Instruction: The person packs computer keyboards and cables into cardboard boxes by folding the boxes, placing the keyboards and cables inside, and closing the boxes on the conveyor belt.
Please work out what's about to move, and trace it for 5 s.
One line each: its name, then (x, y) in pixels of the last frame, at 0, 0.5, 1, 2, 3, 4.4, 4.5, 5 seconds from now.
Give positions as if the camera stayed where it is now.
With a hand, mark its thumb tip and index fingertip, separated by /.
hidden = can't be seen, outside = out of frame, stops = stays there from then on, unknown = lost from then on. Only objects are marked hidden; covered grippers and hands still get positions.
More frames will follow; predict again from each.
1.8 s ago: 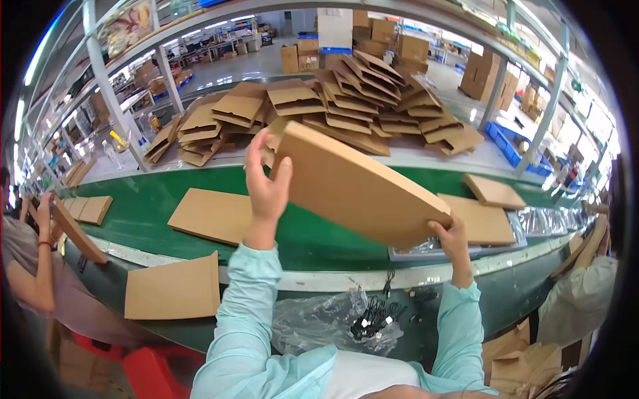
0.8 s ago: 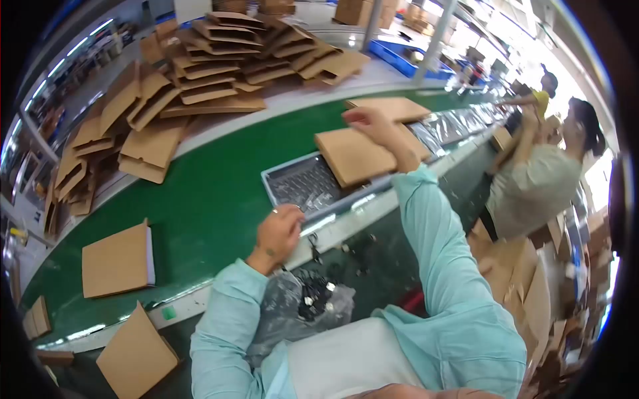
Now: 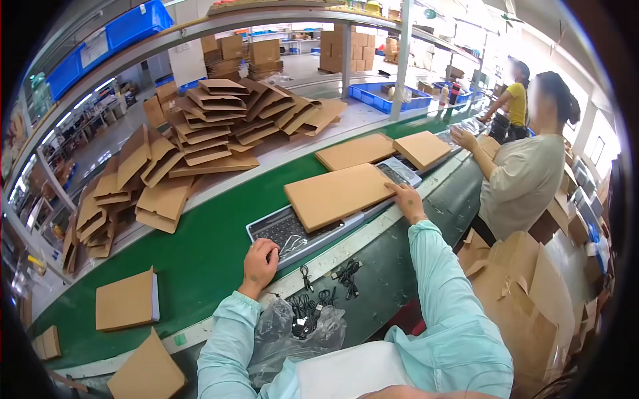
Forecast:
flat brown cardboard box: (337, 196) (241, 213) (226, 265) (221, 244) (240, 246) (186, 266) (186, 266) (184, 272)
wrapped keyboard in pale tray: (305, 227) (303, 238) (303, 238) (312, 220) (304, 226) (200, 223) (200, 223) (207, 230)
coiled black cable: (306, 277) (306, 277) (306, 277) (306, 277) (306, 277) (220, 235) (219, 238) (220, 253)
left hand: (275, 250)/(276, 249) (288, 252)/(270, 230) (247, 308)/(242, 301) (256, 237)/(255, 251) (276, 233)/(279, 247) (198, 227)/(184, 219) (200, 227)/(188, 215) (200, 222)/(194, 218)
right hand: (397, 197)/(388, 185) (346, 194)/(343, 182) (263, 251)/(259, 258) (344, 228)/(344, 223) (338, 212)/(335, 209) (225, 239)/(223, 230) (224, 242)/(221, 233) (222, 251)/(218, 229)

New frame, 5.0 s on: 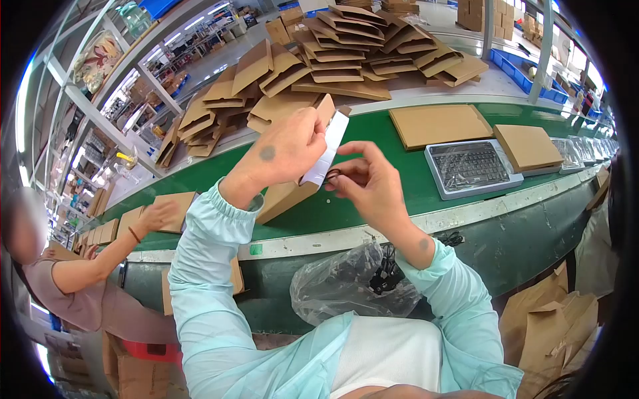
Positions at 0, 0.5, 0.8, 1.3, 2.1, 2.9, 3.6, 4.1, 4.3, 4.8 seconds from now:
flat brown cardboard box: (288, 188) (286, 184) (289, 178) (250, 175) stops
flat brown cardboard box: (439, 125) (439, 125) (439, 125) (439, 125) (448, 106) (334, 150) (347, 171) (395, 179) (393, 177) (404, 175)
wrapped keyboard in pale tray: (329, 148) (322, 143) (320, 148) (281, 175) stops
wrapped keyboard in pale tray: (472, 168) (472, 168) (472, 168) (472, 168) (472, 168) (472, 168) (462, 169) (466, 182) (464, 181) (459, 176)
left hand: (320, 138)/(314, 132) (304, 130)/(308, 128) (306, 138)/(308, 132) (361, 144)/(345, 133) (352, 145)/(352, 116) (404, 126)/(396, 125) (335, 150)/(323, 150) (363, 184)/(359, 188) (362, 190)/(357, 195) (378, 192)/(373, 195)
right hand: (336, 175)/(338, 150) (329, 189)/(329, 172) (330, 195)/(322, 182) (453, 161)/(453, 153) (487, 155)/(467, 159) (449, 187)/(449, 177) (444, 199)/(444, 186) (439, 205)/(439, 192) (436, 206)/(435, 192) (429, 203)/(429, 192)

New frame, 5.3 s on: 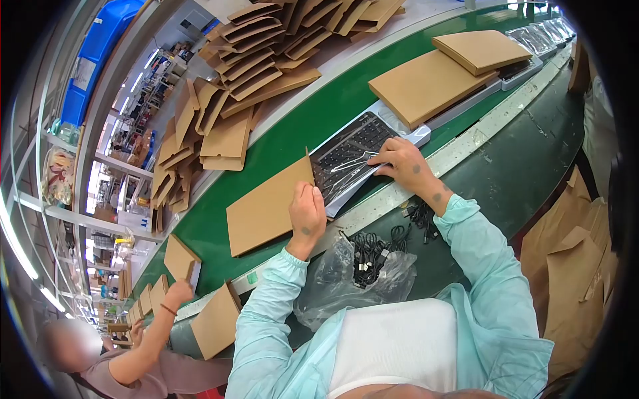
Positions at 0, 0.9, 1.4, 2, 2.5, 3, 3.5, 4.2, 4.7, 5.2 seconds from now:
flat brown cardboard box: (268, 207) (260, 210) (268, 220) (322, 167) (270, 184) (214, 214) (205, 220) (211, 224) (199, 240) (199, 242)
wrapped keyboard in pale tray: (359, 157) (351, 159) (349, 159) (412, 136) (287, 151) (201, 176) (193, 180) (201, 188) (199, 202) (198, 201)
coiled black cable: hidden hidden hidden (416, 211) (416, 211) (416, 211) (416, 211) (426, 193) (286, 171) (238, 200)
left hand: (316, 188)/(315, 192) (300, 192)/(302, 195) (319, 185)/(319, 190) (397, 121)/(394, 129) (289, 148)/(275, 154) (216, 173)/(206, 139) (200, 163)/(195, 148) (206, 174)/(198, 161) (215, 184)/(205, 166) (213, 187)/(204, 173)
right hand: (379, 174)/(372, 162) (372, 177)/(365, 168) (366, 186)/(359, 175) (422, 124)/(421, 126) (324, 161)/(310, 138) (329, 199)/(322, 174) (426, 207)/(432, 200) (436, 201)/(443, 191) (288, 180)/(281, 163) (235, 208)/(235, 196)

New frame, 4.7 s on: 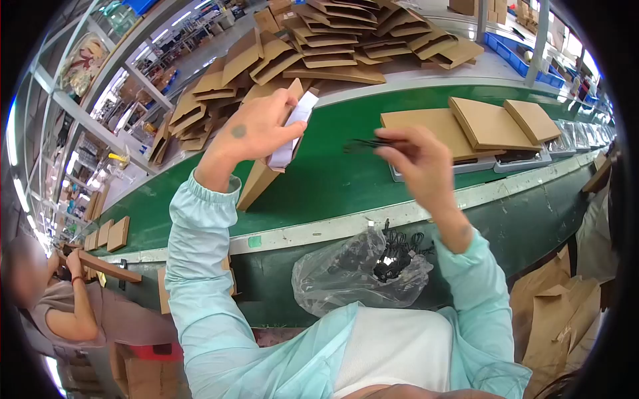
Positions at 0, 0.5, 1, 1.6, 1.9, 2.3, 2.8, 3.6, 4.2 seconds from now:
flat brown cardboard box: (263, 172) (259, 174) (257, 177) (268, 151) (272, 154) (281, 167) stops
flat brown cardboard box: (431, 132) (431, 132) (431, 132) (431, 132) (431, 132) (444, 134) (449, 140) (497, 121) (480, 114)
flat brown cardboard box: (491, 125) (491, 125) (491, 125) (491, 125) (491, 125) (509, 130) (545, 143) (568, 142) (541, 131)
flat brown cardboard box: (532, 121) (532, 121) (532, 121) (532, 121) (532, 121) (532, 121) (532, 121) (562, 127) (554, 122)
flat brown cardboard box: hidden hidden hidden hidden (548, 115) (548, 115) (548, 115) (571, 124) (566, 115)
wrapped keyboard in pale tray: (294, 130) (289, 127) (288, 128) (327, 139) (330, 143) (310, 158) (282, 178) stops
wrapped keyboard in pale tray: (459, 167) (459, 167) (459, 167) (459, 167) (459, 167) (459, 167) (436, 175) (476, 159) (469, 157)
wrapped keyboard in pale tray: (521, 160) (521, 160) (521, 160) (521, 160) (521, 160) (521, 160) (521, 160) (557, 165) (540, 159)
coiled black cable: (369, 145) (301, 152) hidden hidden hidden hidden hidden hidden hidden
left hand: (301, 123)/(290, 103) (296, 125)/(283, 110) (292, 128)/(278, 108) (314, 148)/(308, 128) (321, 156)/(314, 134) (377, 149)/(354, 138) (364, 146)/(343, 138) (447, 124)/(419, 125) (429, 126)/(411, 121)
right hand: (383, 152)/(383, 134) (306, 156)/(312, 146) (291, 174)/(287, 162) (309, 197)/(298, 176) (341, 174)/(333, 159) (444, 148)/(444, 139) (468, 154)/(465, 147) (496, 144)/(493, 133) (505, 147)/(503, 138)

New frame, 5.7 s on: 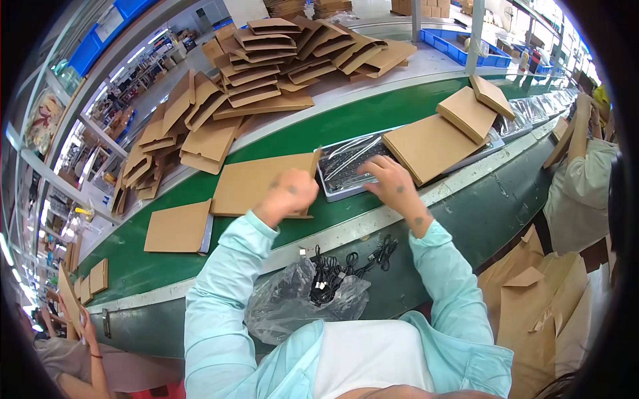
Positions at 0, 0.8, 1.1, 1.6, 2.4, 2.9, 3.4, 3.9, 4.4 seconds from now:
flat brown cardboard box: (260, 184) (255, 199) (254, 199) (262, 201) (220, 214) (244, 185) (208, 188) (216, 209) (217, 215)
wrapped keyboard in pale tray: (357, 164) (347, 176) (347, 182) (347, 178) (300, 182) (263, 178) (198, 143) (233, 169) (234, 158)
coiled black cable: (351, 262) (351, 262) (351, 262) (351, 262) (351, 262) (351, 262) (335, 205) (227, 214) (218, 210)
left hand: (313, 183)/(303, 184) (308, 184)/(308, 196) (306, 193)/(301, 205) (323, 184)/(320, 198) (261, 191)/(264, 205) (234, 160)/(241, 171) (183, 154)/(176, 146) (217, 176)/(207, 166) (220, 170)/(205, 157)
right hand: (370, 185)/(366, 173) (373, 192)/(371, 188) (372, 198)/(370, 195) (362, 201)/(360, 197) (333, 203)/(340, 169) (335, 240)/(311, 191) (343, 205)/(336, 196) (231, 218)/(218, 208) (233, 215)/(218, 199)

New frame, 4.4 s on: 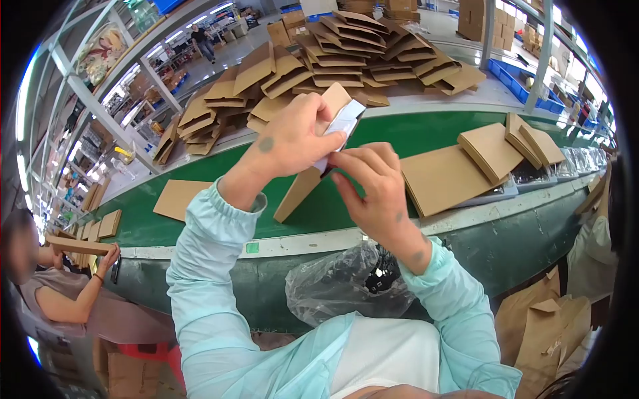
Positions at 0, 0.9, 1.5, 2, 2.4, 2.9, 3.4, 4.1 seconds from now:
flat brown cardboard box: (303, 180) (261, 179) stops
flat brown cardboard box: (446, 178) (427, 178) (402, 130) (360, 165) (345, 158) (349, 168) (333, 180) (335, 190)
wrapped keyboard in pale tray: (340, 128) hidden hidden hidden (340, 162) stops
wrapped keyboard in pale tray: (494, 192) (494, 192) (494, 192) (437, 186) (433, 187) (431, 190) (424, 189) (412, 194)
left hand: (338, 132)/(321, 116) (356, 167)/(352, 157) (348, 195)/(362, 183) (382, 158)/(372, 161) (384, 162)/(376, 167) (391, 166)/(385, 172) (375, 172)/(370, 177) (383, 173)/(379, 179)
right hand: (343, 178)/(338, 157) (456, 203)/(451, 179) (451, 107)/(428, 112) (450, 202)/(449, 199) (443, 205)/(445, 200) (438, 203)/(441, 199) (430, 206)/(432, 203) (450, 188)/(448, 191)

